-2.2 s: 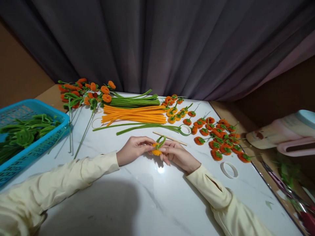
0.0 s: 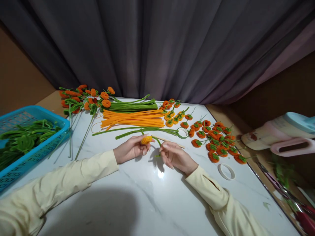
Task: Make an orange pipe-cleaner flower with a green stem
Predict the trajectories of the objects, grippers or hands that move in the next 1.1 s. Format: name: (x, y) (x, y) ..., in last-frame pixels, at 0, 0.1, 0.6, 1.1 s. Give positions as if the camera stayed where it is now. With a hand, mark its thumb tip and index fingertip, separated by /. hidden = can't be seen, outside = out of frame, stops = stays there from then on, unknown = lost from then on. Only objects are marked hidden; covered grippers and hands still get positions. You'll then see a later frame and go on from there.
orange pipe-cleaner flower with green stem: (147, 140) (145, 139) (148, 153) (150, 153)
left hand: (148, 136)/(151, 142) (145, 135)/(148, 141) (152, 147)/(150, 160) (152, 145)/(148, 160)
right hand: (164, 145)/(161, 150) (169, 142)/(167, 147) (153, 157)/(149, 141) (153, 158)/(148, 145)

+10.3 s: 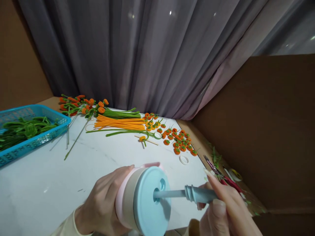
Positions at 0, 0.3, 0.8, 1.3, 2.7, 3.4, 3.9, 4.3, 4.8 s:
light blue straw cap: (201, 195) (173, 191) (162, 189) (163, 188) (165, 191) (165, 192) (165, 191) stops
left hand: (139, 216)/(136, 173) (141, 215)/(138, 170) (136, 212)/(132, 168) (139, 208)/(137, 168) stops
right hand: (212, 194)/(209, 171) (181, 192)/(178, 174) (166, 193)/(159, 177) (165, 194)/(157, 184) (165, 191)/(163, 199) (165, 189)/(171, 208) (166, 191)/(165, 199) (165, 188)/(167, 201) (171, 191)/(166, 180)

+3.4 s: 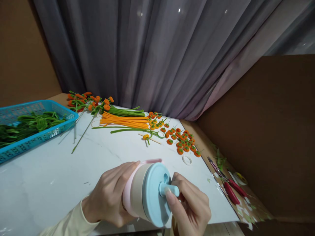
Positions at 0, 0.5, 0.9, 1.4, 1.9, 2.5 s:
light blue straw cap: (169, 190) (169, 189) (169, 189) (169, 187) (168, 185) (168, 184)
right hand: (169, 187)/(175, 206) (170, 189)/(169, 197) (169, 186)/(170, 199) (175, 189)/(171, 178) (175, 186)/(168, 184) (169, 188)/(164, 183)

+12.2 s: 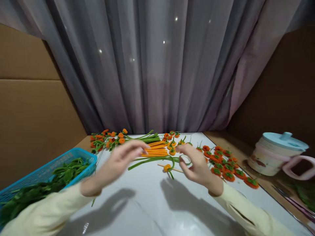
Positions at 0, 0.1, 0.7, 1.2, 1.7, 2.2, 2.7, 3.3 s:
orange pipe-cleaner flower with green stem: (167, 168) (167, 168) (160, 170) (160, 171) (160, 171) (161, 173) stops
right hand: (180, 160)/(175, 152) (176, 164)/(168, 156) (169, 172)/(162, 168) (169, 174)/(164, 170) (166, 177)/(161, 169) (166, 177)/(161, 170) stops

